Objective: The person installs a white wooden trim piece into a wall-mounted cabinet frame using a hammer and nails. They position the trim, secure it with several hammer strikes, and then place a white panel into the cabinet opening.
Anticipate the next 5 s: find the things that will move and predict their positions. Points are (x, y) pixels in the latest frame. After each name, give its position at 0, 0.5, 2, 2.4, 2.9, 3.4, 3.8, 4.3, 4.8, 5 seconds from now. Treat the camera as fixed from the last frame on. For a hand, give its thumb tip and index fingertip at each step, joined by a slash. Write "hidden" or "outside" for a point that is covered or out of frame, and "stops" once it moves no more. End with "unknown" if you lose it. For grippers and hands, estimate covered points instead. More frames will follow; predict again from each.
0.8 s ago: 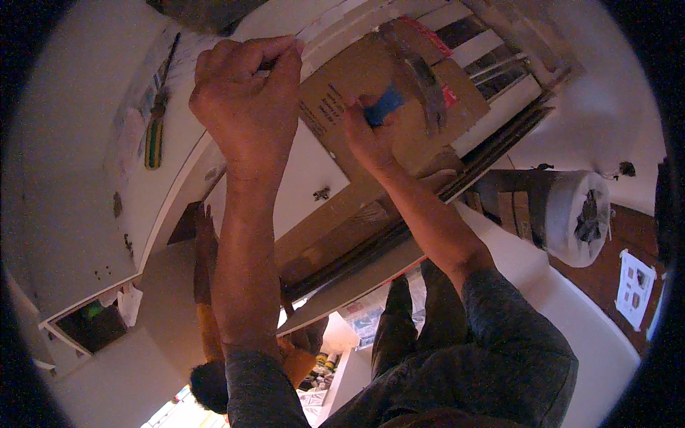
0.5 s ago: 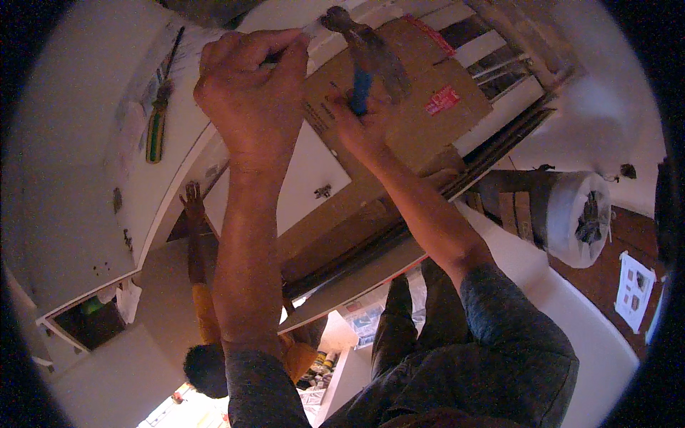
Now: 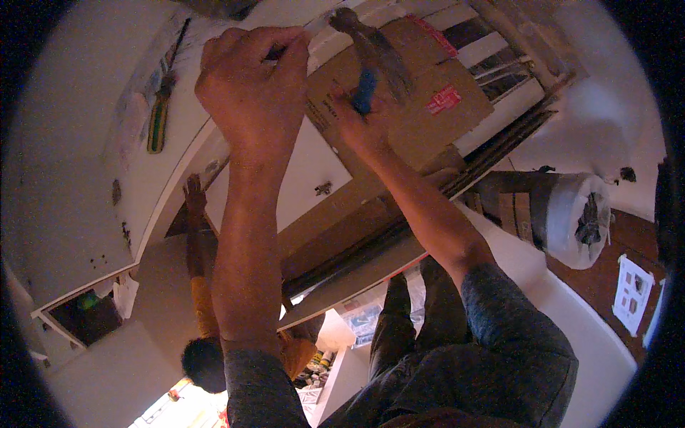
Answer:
claw hammer with blue handle: (371, 64) (368, 77) (349, 83) (345, 83) (346, 82) (318, 97) (325, 92) (314, 102) (313, 107) (299, 118)
left hand: (295, 43)/(292, 35) (287, 50)/(283, 44) (256, 74)/(253, 69) (256, 77)/(253, 75) (249, 81)/(246, 77) (235, 96)/(230, 94) (230, 104)/(224, 100) (216, 120)/(212, 115) (208, 126)/(201, 125) (206, 131)/(198, 129)
right hand: (333, 91)/(342, 104) (327, 99)/(333, 107) (316, 108)/(320, 113) (314, 110)/(318, 107) (321, 121)/(325, 110) (305, 121)/(309, 117) (314, 120)/(317, 113) (297, 124)/(304, 118) (304, 127)/(305, 120) (289, 141)/(294, 116)

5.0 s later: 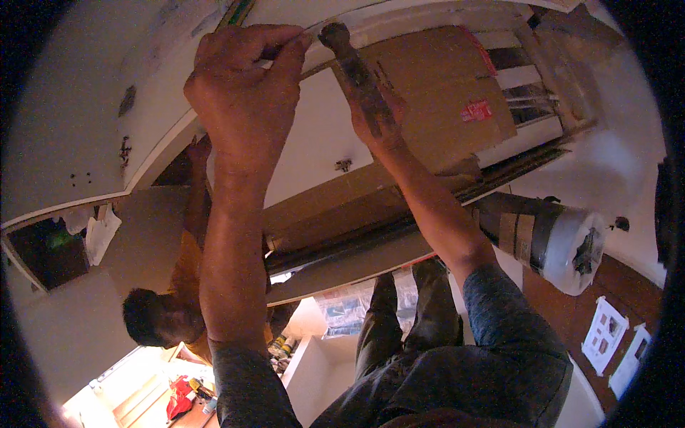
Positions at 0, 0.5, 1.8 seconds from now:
claw hammer with blue handle: (360, 80) (358, 85) (477, 263)
left hand: (299, 41)/(292, 35) (283, 50)/(276, 48) (373, 308)/(356, 282)
right hand: (343, 100)/(354, 78) (347, 94)/(352, 84) (451, 306)/(459, 297)

